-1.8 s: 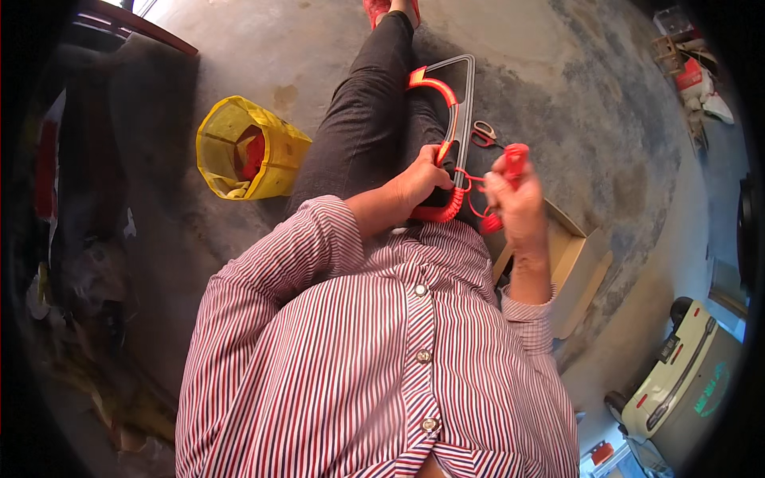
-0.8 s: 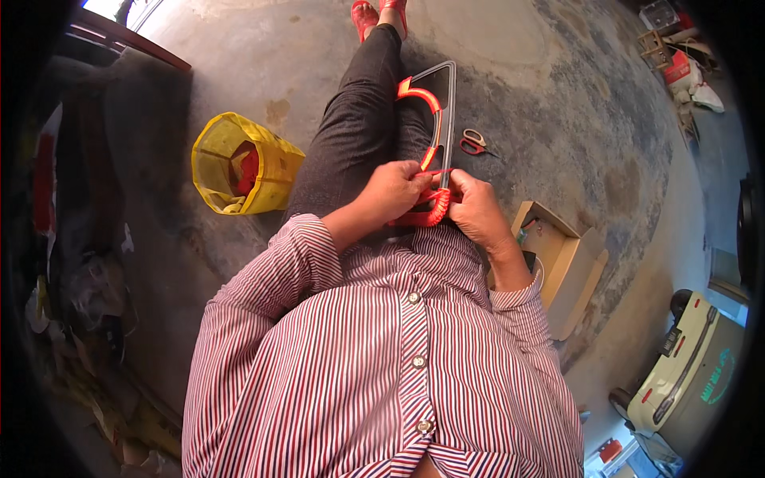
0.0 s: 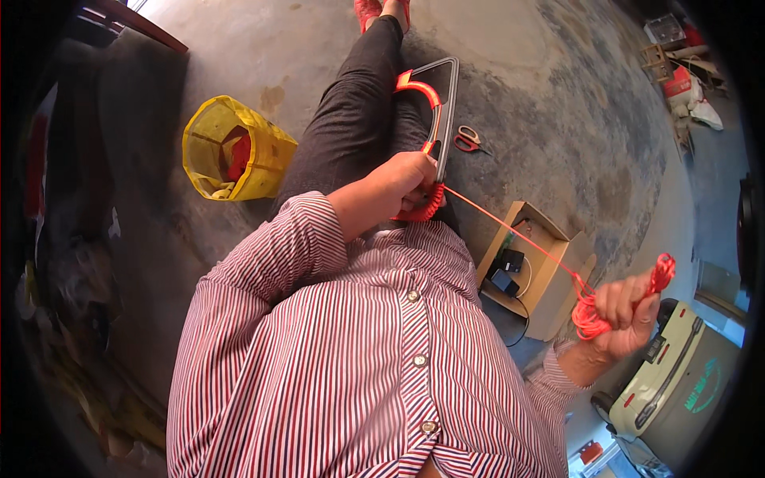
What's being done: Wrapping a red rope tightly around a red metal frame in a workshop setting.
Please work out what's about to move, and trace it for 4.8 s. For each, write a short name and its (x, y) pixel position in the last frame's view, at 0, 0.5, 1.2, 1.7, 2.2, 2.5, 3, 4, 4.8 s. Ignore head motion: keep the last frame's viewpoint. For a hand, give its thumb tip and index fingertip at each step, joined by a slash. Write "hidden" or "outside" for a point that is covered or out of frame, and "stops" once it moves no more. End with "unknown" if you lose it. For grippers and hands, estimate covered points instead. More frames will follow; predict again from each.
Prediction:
red rope bundle: (619, 299) (477, 229) (443, 173) (605, 235) (475, 207) (553, 194) (433, 187) (504, 180) (506, 237)
left hand: (434, 175)/(436, 182) (476, 225)/(494, 209) (422, 173)/(423, 160) (431, 175)/(431, 154) (432, 180)/(434, 157) (442, 200)/(463, 152) (429, 174)/(419, 181) (452, 158)/(440, 165) (428, 176)/(426, 178)
right hand: (662, 293)/(645, 299) (504, 215)/(469, 231) (453, 179)/(453, 178) (616, 218)/(619, 216) (466, 196)/(473, 190) (557, 177)/(554, 167) (445, 192)/(442, 183) (504, 164)/(483, 161) (499, 227)/(505, 243)

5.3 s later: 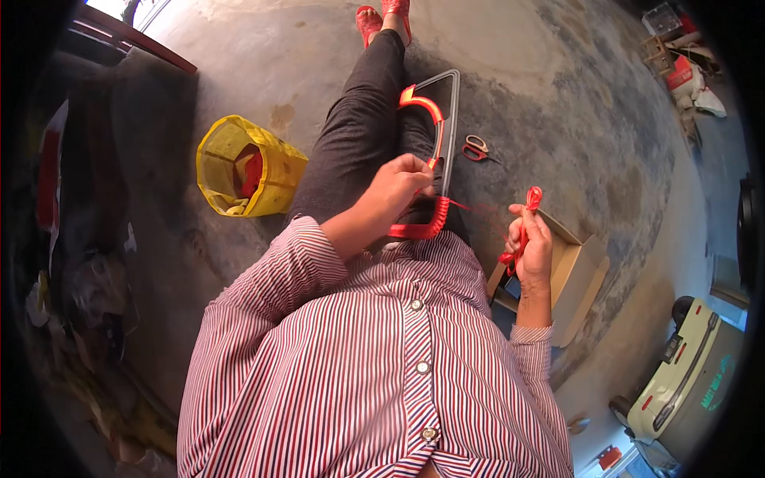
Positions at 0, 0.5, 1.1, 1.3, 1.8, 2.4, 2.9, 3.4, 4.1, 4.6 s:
red rope bundle: (522, 229) (401, 135) (578, 224) (585, 220) (512, 201) (525, 219) (519, 201) (457, 193) (564, 223) (436, 178)
left hand: (430, 187)/(429, 184) (412, 122)/(419, 110) (428, 182)/(431, 163) (437, 194)/(441, 174) (441, 194)/(442, 173) (439, 193)/(441, 173) (440, 180)/(443, 173) (445, 164)/(446, 174) (422, 165)/(427, 135) (424, 169)/(417, 169)
right hand: (528, 208)/(515, 214) (518, 191)/(490, 196) (610, 223)/(611, 225) (598, 204)/(608, 183) (500, 181)/(507, 182) (515, 204)/(523, 197) (515, 178)/(504, 180) (442, 191)/(440, 208) (585, 223)/(561, 183) (443, 182)/(438, 168)

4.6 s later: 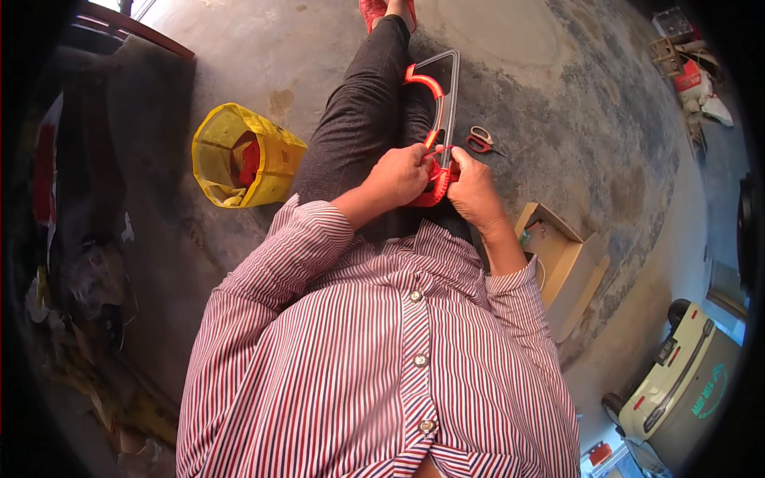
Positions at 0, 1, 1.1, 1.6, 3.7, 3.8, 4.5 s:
red rope bundle: (440, 171) (634, 302) (611, 257) (456, 174) (504, 154) (524, 156) (587, 245)
left hand: (428, 161)/(420, 160) (442, 162)/(440, 165) (441, 172)/(435, 172) (456, 146)/(466, 143) (459, 145)/(453, 160) (457, 146)/(450, 161) (436, 172)/(438, 167)
right hand: (447, 176)/(443, 161) (663, 289)/(645, 295) (631, 243)/(617, 247) (484, 196)/(452, 206) (517, 157)/(512, 145) (550, 153)/(539, 142) (627, 243)/(610, 236)

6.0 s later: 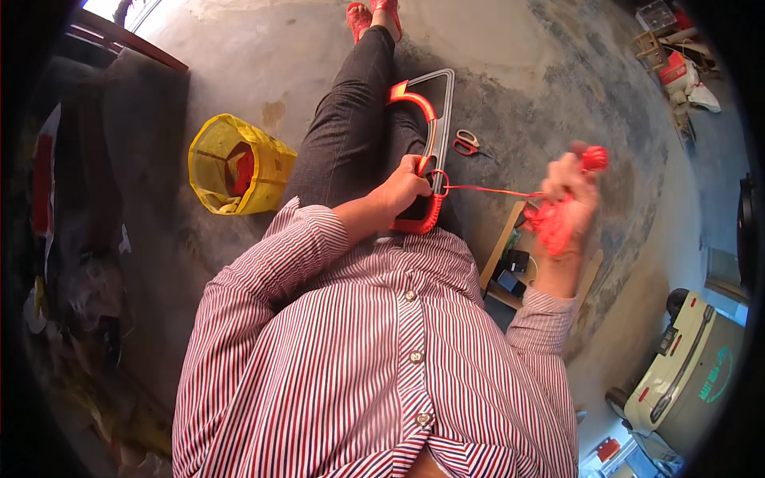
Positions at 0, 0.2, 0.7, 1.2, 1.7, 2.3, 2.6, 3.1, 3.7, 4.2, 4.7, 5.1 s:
red rope bundle: (567, 198) (462, 211) (494, 209) (518, 202) (434, 185) (688, 361) (678, 305) (452, 196) (440, 173) (552, 213) (466, 226) (505, 220)
left hand: (426, 188)/(427, 167) (428, 197)/(429, 172) (428, 192)/(429, 153) (418, 159)/(415, 167) (439, 162)/(433, 176) (427, 169)/(432, 184) (427, 180)/(436, 188) (449, 179)/(460, 172) (416, 173)/(422, 151) (426, 188)/(430, 167) (424, 185)/(431, 169) (443, 175)/(444, 155)
right hand: (562, 169)/(565, 153) (456, 190)/(454, 187) (500, 194)/(498, 187) (531, 202)/(518, 185) (435, 197)/(442, 170) (713, 370)/(713, 359) (699, 297)/(687, 304) (473, 200)/(442, 209) (476, 188)/(477, 185) (556, 198)/(556, 185) (455, 226)/(458, 212) (501, 221)/(493, 203)

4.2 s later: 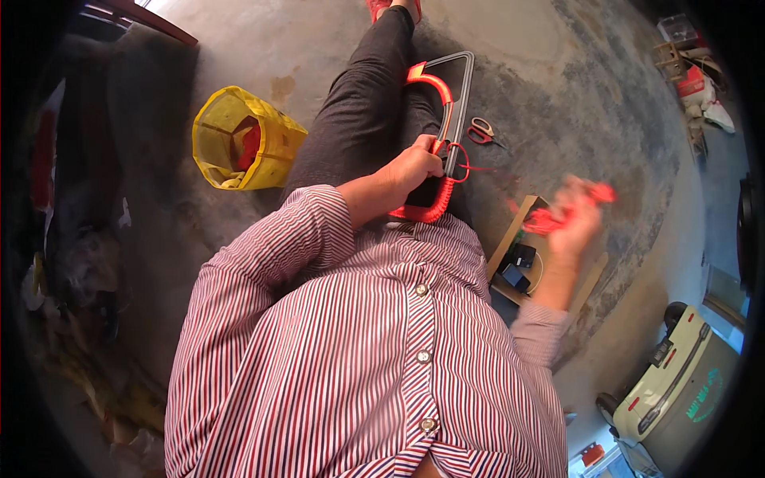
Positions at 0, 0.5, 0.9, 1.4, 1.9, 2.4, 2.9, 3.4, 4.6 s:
red rope bundle: (567, 209) (482, 213) (522, 211) (450, 167) (677, 332) (607, 251) (410, 131) (519, 177) (524, 199)
left hand: (440, 171)/(445, 150) (438, 168)/(446, 153) (460, 158)/(462, 139) (452, 134)/(454, 147) (441, 144)/(434, 133) (445, 162)/(447, 146) (413, 120)/(429, 114) (430, 145)/(431, 128) (453, 152)/(459, 126)
right hand: (572, 194)/(573, 181) (471, 212)/(475, 198) (519, 211)/(512, 191) (465, 181)/(471, 162) (705, 333)/(686, 347) (626, 241)/(614, 246) (493, 160)/(482, 160) (558, 192)/(557, 185) (520, 200)/(514, 174)

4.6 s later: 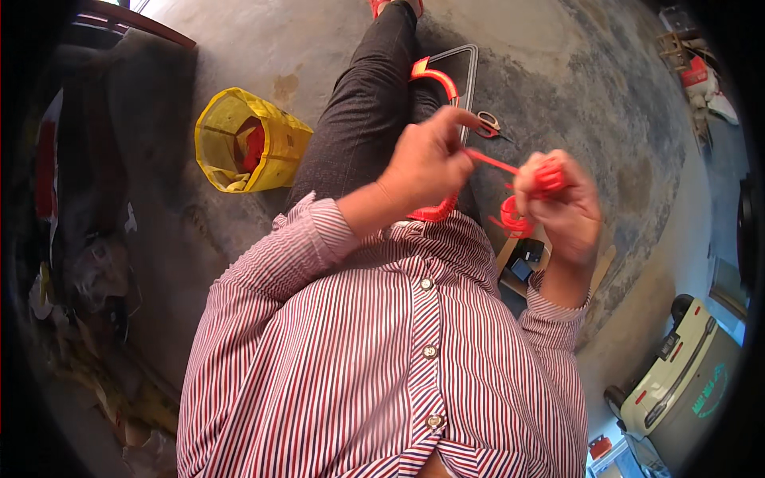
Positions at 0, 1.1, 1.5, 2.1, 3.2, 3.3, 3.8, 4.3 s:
red rope bundle: (532, 197) (669, 280) (488, 217) (452, 165) (495, 190) (469, 190) (466, 154) (598, 254)
left hand: (459, 149)/(464, 123) (449, 161)/(446, 141) (485, 207)/(496, 194) (436, 171)/(437, 160) (427, 134)/(422, 129) (433, 154)/(424, 158) (463, 138)/(461, 149) (451, 154)/(450, 151)
right hand: (528, 200)/(522, 173) (696, 280)/(675, 291) (524, 195)/(489, 204) (458, 173)/(459, 170) (518, 189)/(517, 182) (496, 183)/(488, 176) (490, 154)/(494, 136) (645, 243)/(626, 218)

